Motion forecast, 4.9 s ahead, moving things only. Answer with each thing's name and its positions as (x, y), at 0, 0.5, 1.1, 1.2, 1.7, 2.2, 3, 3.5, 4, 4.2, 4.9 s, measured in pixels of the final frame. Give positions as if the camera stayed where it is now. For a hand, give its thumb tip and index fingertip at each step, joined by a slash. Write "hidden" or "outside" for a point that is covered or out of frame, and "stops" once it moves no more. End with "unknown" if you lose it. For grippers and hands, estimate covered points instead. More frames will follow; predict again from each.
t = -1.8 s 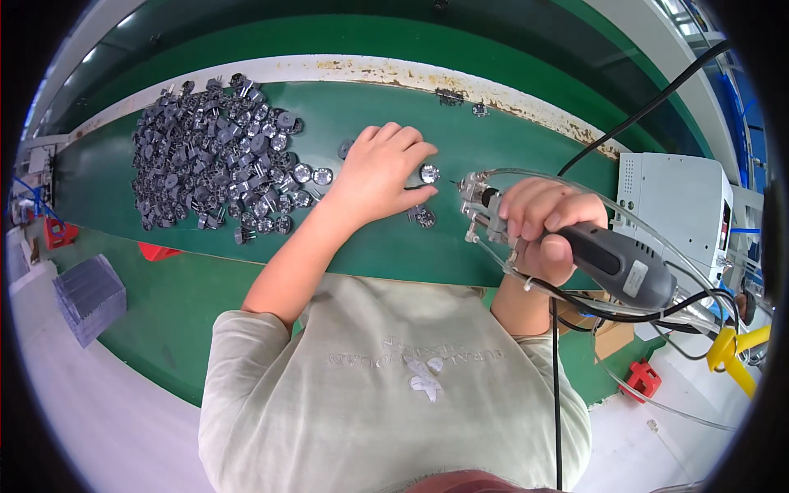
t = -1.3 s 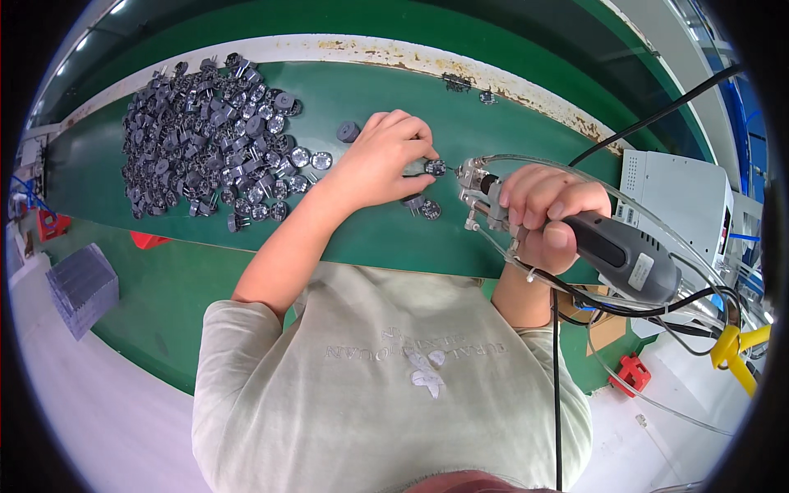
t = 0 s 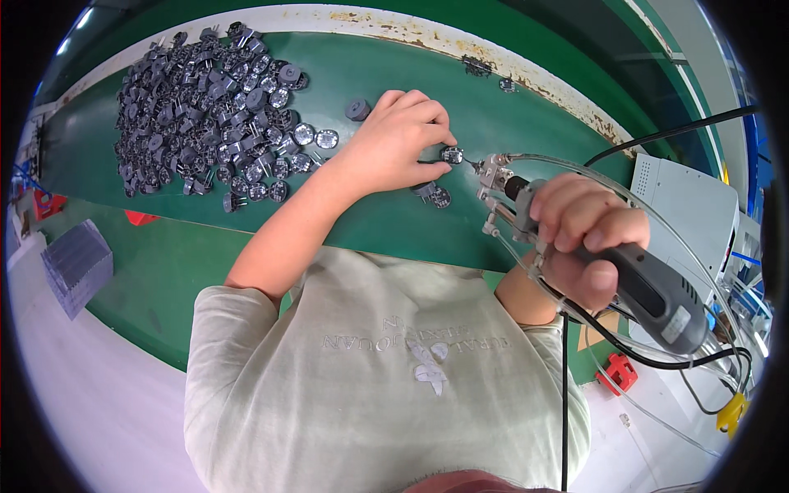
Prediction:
grey electric screwdriver: (592, 244) (597, 266) (597, 276) (601, 286) (623, 302) (623, 312) (613, 298) (613, 287) (590, 241) (587, 235) (581, 207)
left hand: (440, 166)/(449, 145) (451, 170)/(455, 161) (449, 174)/(450, 159) (450, 173)/(453, 159) (457, 157)/(472, 149) (448, 152)/(461, 142) (450, 155)/(449, 145) (451, 159)/(452, 144) (440, 169)/(449, 145) stops
right hand: (588, 282)/(597, 238) (587, 317)/(607, 267) (598, 341)/(613, 282) (600, 348)/(616, 288) (644, 401)/(654, 340) (638, 410)/(649, 348) (622, 392)/(642, 312) (603, 347)/(624, 280) (579, 252)/(580, 221) (578, 247)/(579, 215) (523, 187)/(549, 183)

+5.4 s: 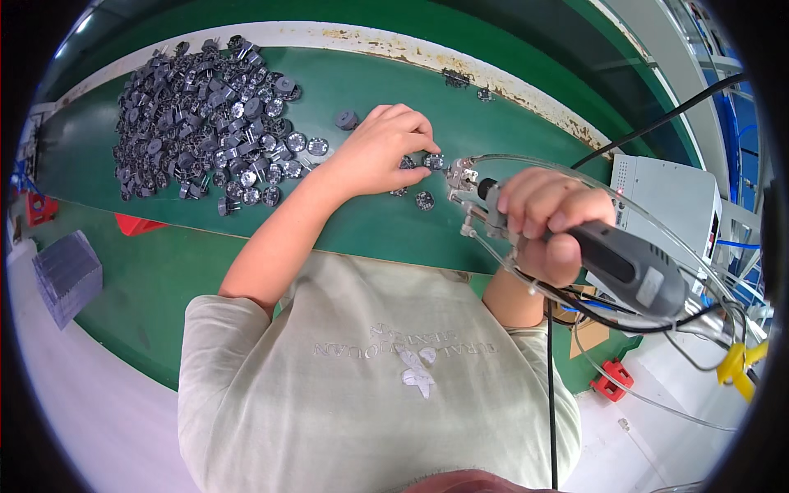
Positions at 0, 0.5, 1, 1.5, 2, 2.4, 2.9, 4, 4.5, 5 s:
grey electric screwdriver: (572, 237) (554, 218) (536, 223) (620, 263) (586, 259) (578, 248) (593, 262) (549, 224) (578, 254) (554, 231)
round dark plug insert: (433, 161) (431, 158) (428, 161) (451, 101) outside stops
round dark plug insert: (424, 200) (424, 200) (424, 200) (424, 200) (424, 200) (424, 200) (437, 178) (434, 173) stops
left hand: (421, 173)/(432, 153) (420, 171)/(434, 155) (421, 171)/(433, 154) (431, 110)/(436, 94) (416, 194)/(442, 163) (422, 200)/(440, 176) (425, 189)/(435, 174) (422, 183)/(429, 166) stops
right hand: (561, 249)/(558, 220) (537, 227)/(537, 203) (474, 214)/(505, 203) (614, 302)/(613, 242) (571, 276)/(573, 236) (564, 269)/(565, 229) (565, 280)/(583, 251) (506, 206)/(520, 201) (569, 271)/(564, 234) (534, 244)/(534, 213)

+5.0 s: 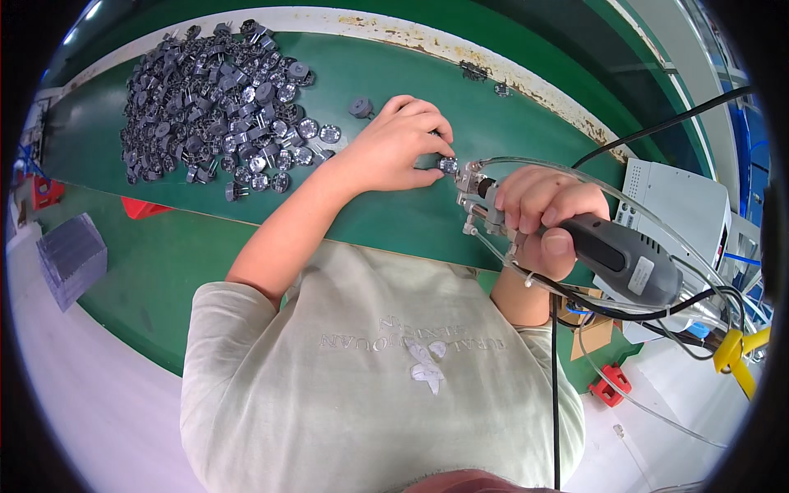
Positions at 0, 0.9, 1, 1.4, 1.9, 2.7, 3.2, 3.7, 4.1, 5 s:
grey electric screwdriver: (570, 233) (617, 268) (623, 277) (604, 231) (592, 229) (573, 216) (570, 205) (572, 229) (566, 230) (542, 217)
round dark plug insert: (448, 165) (453, 168) (486, 115) outside stops
round dark plug insert: (437, 152) (437, 152) (437, 152) (437, 152) (437, 152) (442, 158) (442, 163) stops
left hand: (434, 173)/(445, 157) (440, 163)/(447, 146) (456, 116)/(461, 96) (438, 124)/(452, 84) (433, 172)/(456, 145) (433, 174)/(442, 155) stops
right hand: (549, 244)/(551, 213) (605, 313)/(620, 250) (613, 310)/(630, 249) (545, 223)/(584, 197) (561, 228)/(576, 205) (548, 217)/(559, 194) (512, 198)/(549, 189) (550, 228)/(554, 210) (542, 231)/(548, 211) (474, 223)/(509, 205)

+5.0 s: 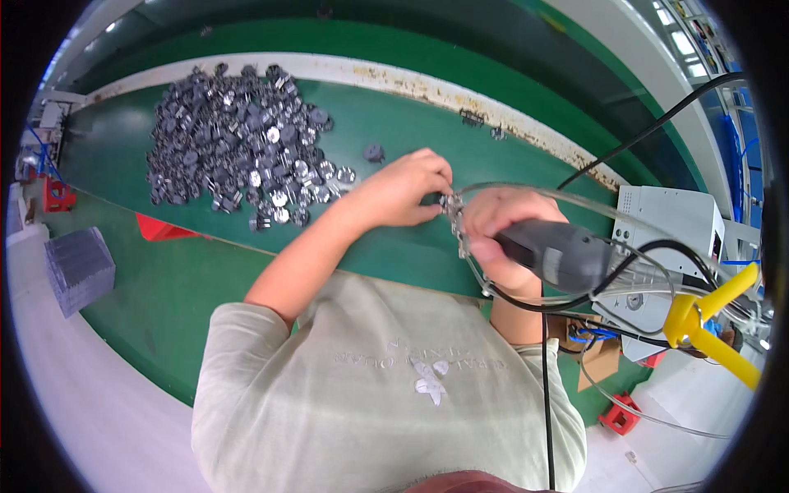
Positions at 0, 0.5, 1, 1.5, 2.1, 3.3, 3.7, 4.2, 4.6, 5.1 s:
grey electric screwdriver: (528, 242) (578, 253) (566, 254) (564, 255) (556, 248) (554, 254) (548, 253) (538, 252) (564, 258) (572, 263)
round dark plug insert: (446, 202) (473, 62) (319, 22) stops
round dark plug insert: (411, 194) (411, 194) (443, 199) (443, 205) (447, 204) (444, 203) (443, 201) (440, 202) (443, 205) (467, 55)
round dark plug insert: (374, 153) (374, 153) (374, 153) (374, 153) (374, 153) (374, 153) (374, 153) (374, 153) (374, 153) (406, 169)
left hand: (436, 211)/(446, 199) (457, 117)/(460, 84) (434, 211)/(442, 190) (437, 214)/(443, 194) (435, 213)/(442, 195) (434, 212)/(444, 196) (434, 211)/(445, 196) (436, 214)/(445, 198) (434, 213)/(442, 199) (410, 136)/(416, 99)
right hand: (470, 250)/(499, 233) (564, 267)/(567, 235) (555, 272)/(555, 236) (551, 273)/(554, 239) (541, 261)/(544, 231) (540, 264)/(539, 239) (518, 263)/(530, 238) (480, 250)/(507, 237) (524, 281)/(543, 249) (550, 285)/(559, 245)

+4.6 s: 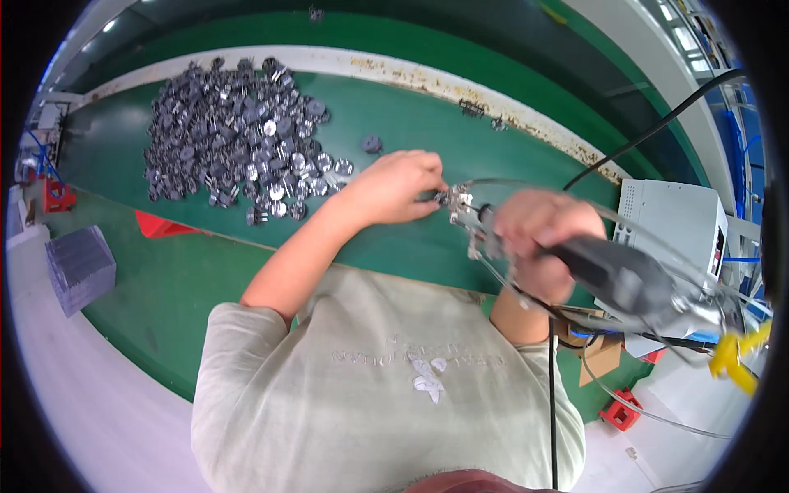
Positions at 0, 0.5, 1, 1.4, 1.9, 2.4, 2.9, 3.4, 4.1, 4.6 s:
grey electric screwdriver: (567, 251) (576, 256) (574, 251) (567, 244) (562, 236) (554, 234) (571, 254) (556, 235) (545, 234) (527, 226)
round dark plug insert: (441, 197) (286, 14) stops
round dark plug insert: (372, 144) (404, 160) (435, 177) (439, 182) (444, 189) stops
left hand: (433, 205)/(440, 191) (407, 127)/(412, 90) (431, 186)/(435, 175) (428, 198)/(458, 161) (431, 201)/(461, 168) (434, 200)/(461, 172) (433, 198)/(458, 168) (433, 202)/(445, 185) stops
right hand: (526, 276)/(546, 242) (553, 279)/(562, 238) (558, 280)/(557, 230) (543, 258)/(548, 225) (524, 240)/(546, 220) (519, 234)/(533, 217) (524, 256)/(551, 237) (531, 241)/(536, 220) (516, 238)/(525, 220) (459, 229)/(487, 213)

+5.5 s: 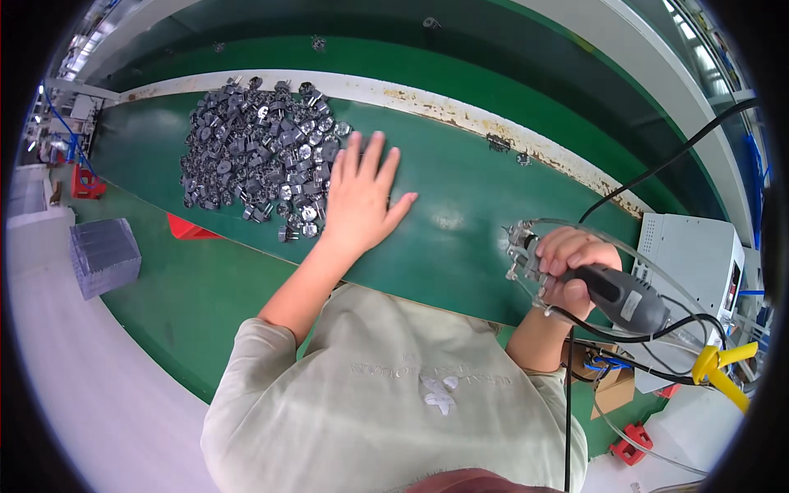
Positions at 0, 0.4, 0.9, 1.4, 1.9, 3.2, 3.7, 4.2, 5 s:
grey electric screwdriver: (584, 276) (589, 281) (587, 271) (597, 288) (595, 291) (577, 282) (570, 263) (577, 290) (568, 287)
round dark plug insert: hidden (456, 219) (471, 230) (484, 240) (490, 236) (484, 228) stops
round dark plug insert: hidden (491, 195) (490, 197) (485, 186) (480, 176) stops
left hand: (408, 195)/(393, 151) (469, 232)/(484, 186) (474, 213)/(492, 178) (474, 235)/(485, 214) (477, 244)/(476, 222) (473, 235)/(478, 221) stops
right hand: (564, 294)/(574, 259) (572, 293)/(583, 259) (540, 257)/(573, 253) (565, 281)/(585, 271) (578, 300)/(588, 279) (560, 286)/(568, 266) (518, 247)/(546, 245) (563, 298)/(565, 275) (545, 296)/(554, 273)

